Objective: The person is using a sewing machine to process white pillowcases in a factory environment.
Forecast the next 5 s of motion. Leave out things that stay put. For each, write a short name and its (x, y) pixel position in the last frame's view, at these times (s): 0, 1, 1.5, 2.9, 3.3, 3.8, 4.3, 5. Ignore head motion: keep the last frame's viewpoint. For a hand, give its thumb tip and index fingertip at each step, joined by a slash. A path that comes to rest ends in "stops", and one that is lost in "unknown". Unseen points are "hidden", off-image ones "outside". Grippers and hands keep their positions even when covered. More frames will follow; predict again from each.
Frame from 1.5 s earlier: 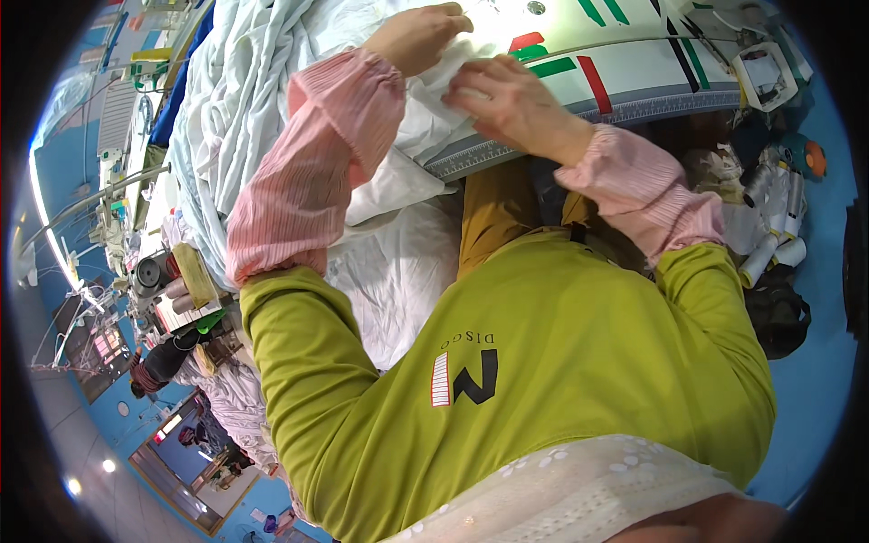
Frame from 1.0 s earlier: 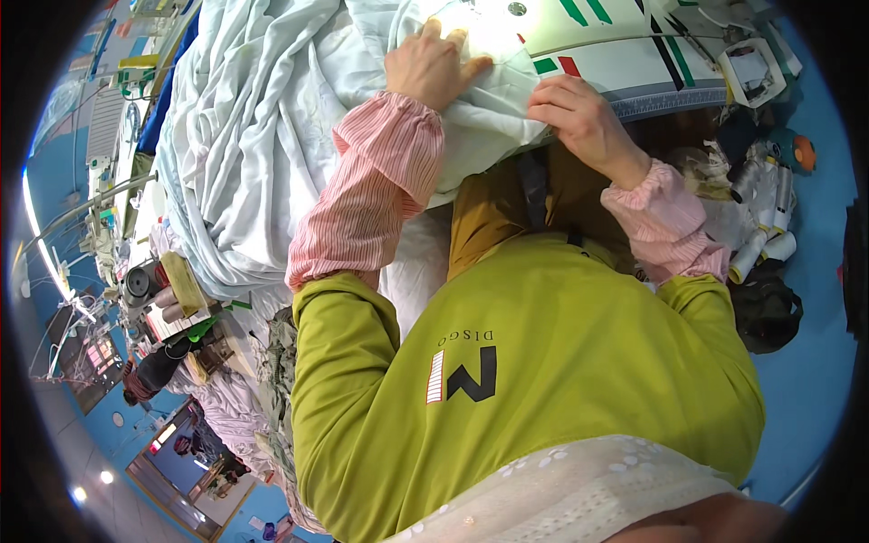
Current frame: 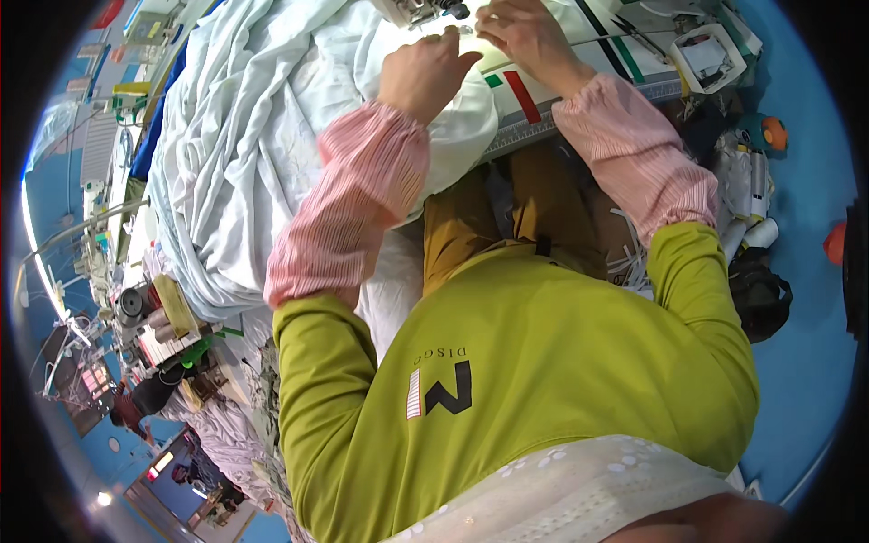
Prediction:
pale blue-white fabric piece: (306, 136) (291, 148) (292, 137) (298, 135) (293, 133) (290, 134) (291, 134) (332, 152)
left hand: (472, 59)/(450, 47) (413, 68)/(419, 60) (409, 76)/(412, 69) (405, 71)/(411, 60) (398, 70)/(412, 51) (397, 65)/(409, 53) (405, 71)/(412, 61) (328, 80)/(325, 54)
right hand: (490, 29)/(490, 25) (493, 42)/(490, 27) (462, 67)/(471, 29) (467, 72)/(486, 24) (464, 67)/(478, 20) (468, 21)/(471, 14) (466, 49)/(465, 33) (440, 189)/(440, 168)

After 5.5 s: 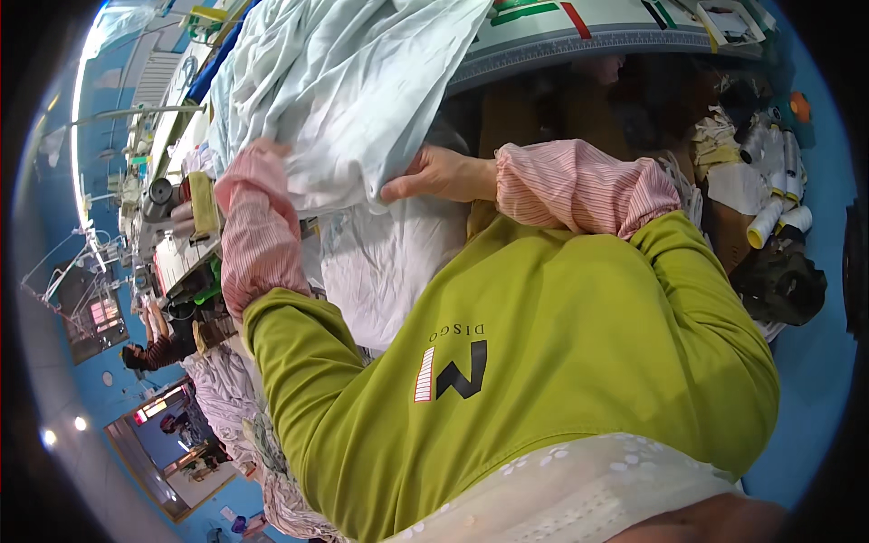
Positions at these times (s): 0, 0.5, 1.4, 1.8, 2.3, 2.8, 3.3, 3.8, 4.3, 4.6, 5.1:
pale blue-white fabric piece: (346, 88) (365, 160) (413, 181) (429, 147) (421, 96) (431, 70) (435, 46) (428, 39) (423, 46) (400, 63) (321, 162)
left hand: (298, 134)/(281, 135) (467, 174)/(453, 144) (528, 248)/(551, 242) (551, 246)/(561, 244) (532, 196)/(543, 185) (453, 56)/(429, 29) (434, 13)/outside outside outside outside (398, 217)/(337, 231)
right hand: (386, 192)/(371, 180) (505, 224)/(500, 224) (541, 273)/(540, 268) (556, 280)/(552, 277) (587, 206)/(577, 201) (582, 152)/(575, 143) (571, 94)/(559, 80) (545, 31)/(530, 19) outside (488, 1)/(484, 1) (314, 204)/(311, 199)

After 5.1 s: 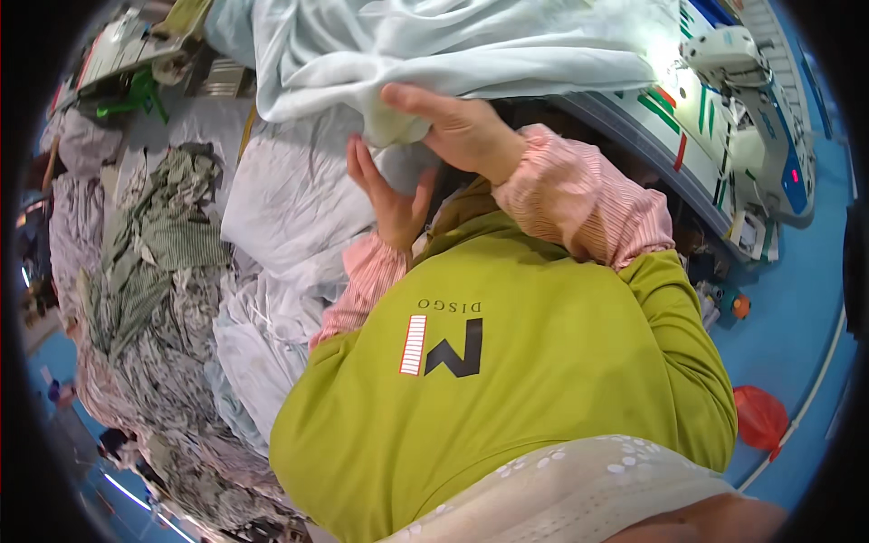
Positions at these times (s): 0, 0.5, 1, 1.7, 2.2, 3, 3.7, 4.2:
pale blue-white fabric piece: (421, 54) (443, 69) (382, 197) (366, 326) (364, 320) (535, 127) (557, 73) (570, 64)
left hand: (430, 168)/(360, 136) (287, 95)/(281, 75) (210, 449)/(191, 444) (240, 442)/(218, 431) (259, 442)/(235, 438) (526, 113)/(533, 79) (542, 4)/outside outside
right hand: (391, 95)/(374, 82) (712, 64)/(661, 5) (529, 273)/(521, 246) (528, 238)/(541, 236) (523, 229)/(527, 221) (568, 298)/(580, 303) (587, 242)/(600, 244) (620, 197)/(636, 197)

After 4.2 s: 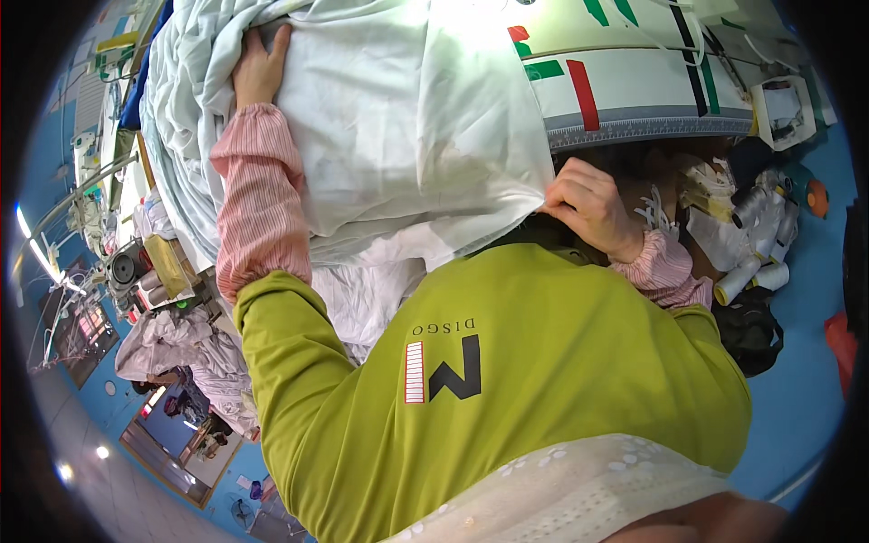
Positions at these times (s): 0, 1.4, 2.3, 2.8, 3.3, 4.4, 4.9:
pale blue-white fabric piece: (373, 129) (355, 103) (356, 185) (380, 263) (369, 364) (371, 365) (378, 338)
left hand: (288, 28)/(250, 18) outside (412, 195)/(391, 186) (437, 298)/(432, 297) (413, 385)/(415, 384) (430, 398)/(435, 398) (461, 389)/(468, 387)
right hand: (544, 208)/(559, 203) (542, 172)/(536, 161) (464, 239)/(464, 228) (438, 263)/(432, 247) (436, 350)/(427, 353) (430, 336)/(422, 330) (537, 373)/(527, 381)

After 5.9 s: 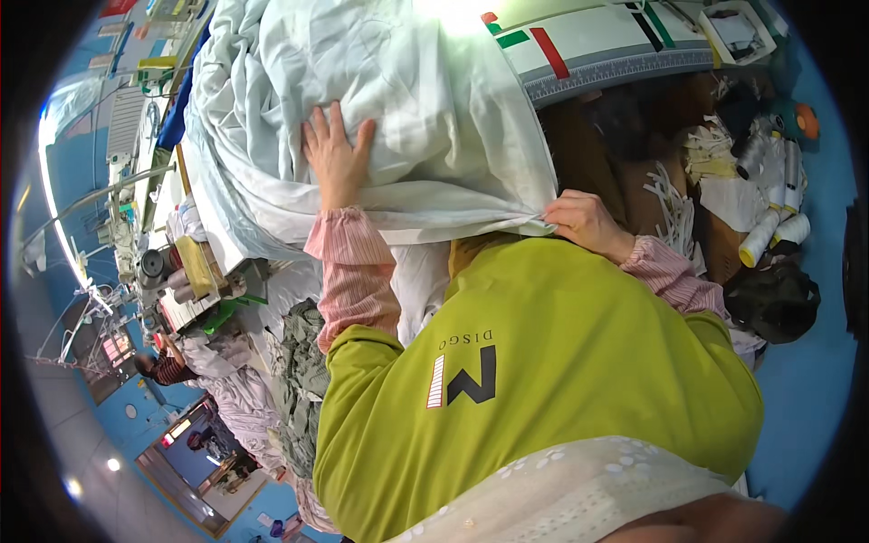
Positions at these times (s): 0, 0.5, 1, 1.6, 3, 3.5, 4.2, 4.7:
pale blue-white fabric piece: (380, 122) (380, 97) (373, 76) (358, 119) (337, 228) (378, 191) (380, 147) (378, 142)
left hand: (370, 123)/(334, 103) (347, 70)/(312, 54) (331, 25)/(304, 12) (311, 48)/(299, 35) (316, 225)/(343, 233) (442, 134)/(450, 100) (360, 104)/(359, 98) (363, 111)/(365, 106)
right hand: (551, 228)/(549, 220) (537, 179)/(531, 168) (509, 108)/(505, 93) (518, 108)/(504, 91) (378, 292)/(362, 249) (513, 181)/(505, 175) (520, 145)/(518, 131) (488, 160)/(479, 149)

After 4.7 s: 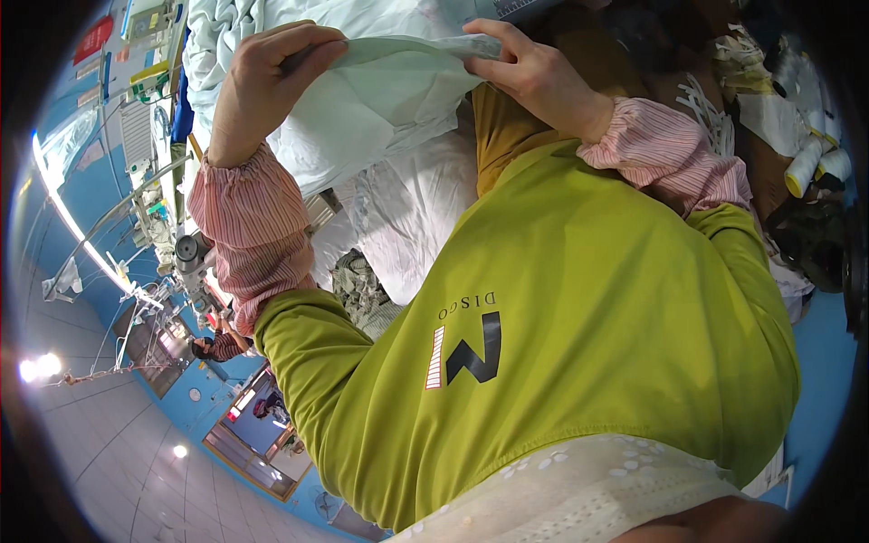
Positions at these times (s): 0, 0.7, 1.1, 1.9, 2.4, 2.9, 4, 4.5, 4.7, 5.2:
pale blue-white fabric piece: (360, 75) (365, 73) (377, 66) (350, 42) (270, 127) (254, 187) (275, 267) (272, 285) (271, 284) (392, 164)
left hand: (332, 49)/(334, 43) (296, 67)/(297, 66) (284, 73)/(280, 72) outside (69, 335)/(53, 332) (225, 475)/(217, 480) (255, 423)/(247, 434) (264, 437)/(262, 440) (254, 429)/(254, 433) (250, 174)/(247, 166)
right hand: (489, 74)/(476, 63) (555, 34)/(554, 29) (563, 20)/(575, 22) outside unknown

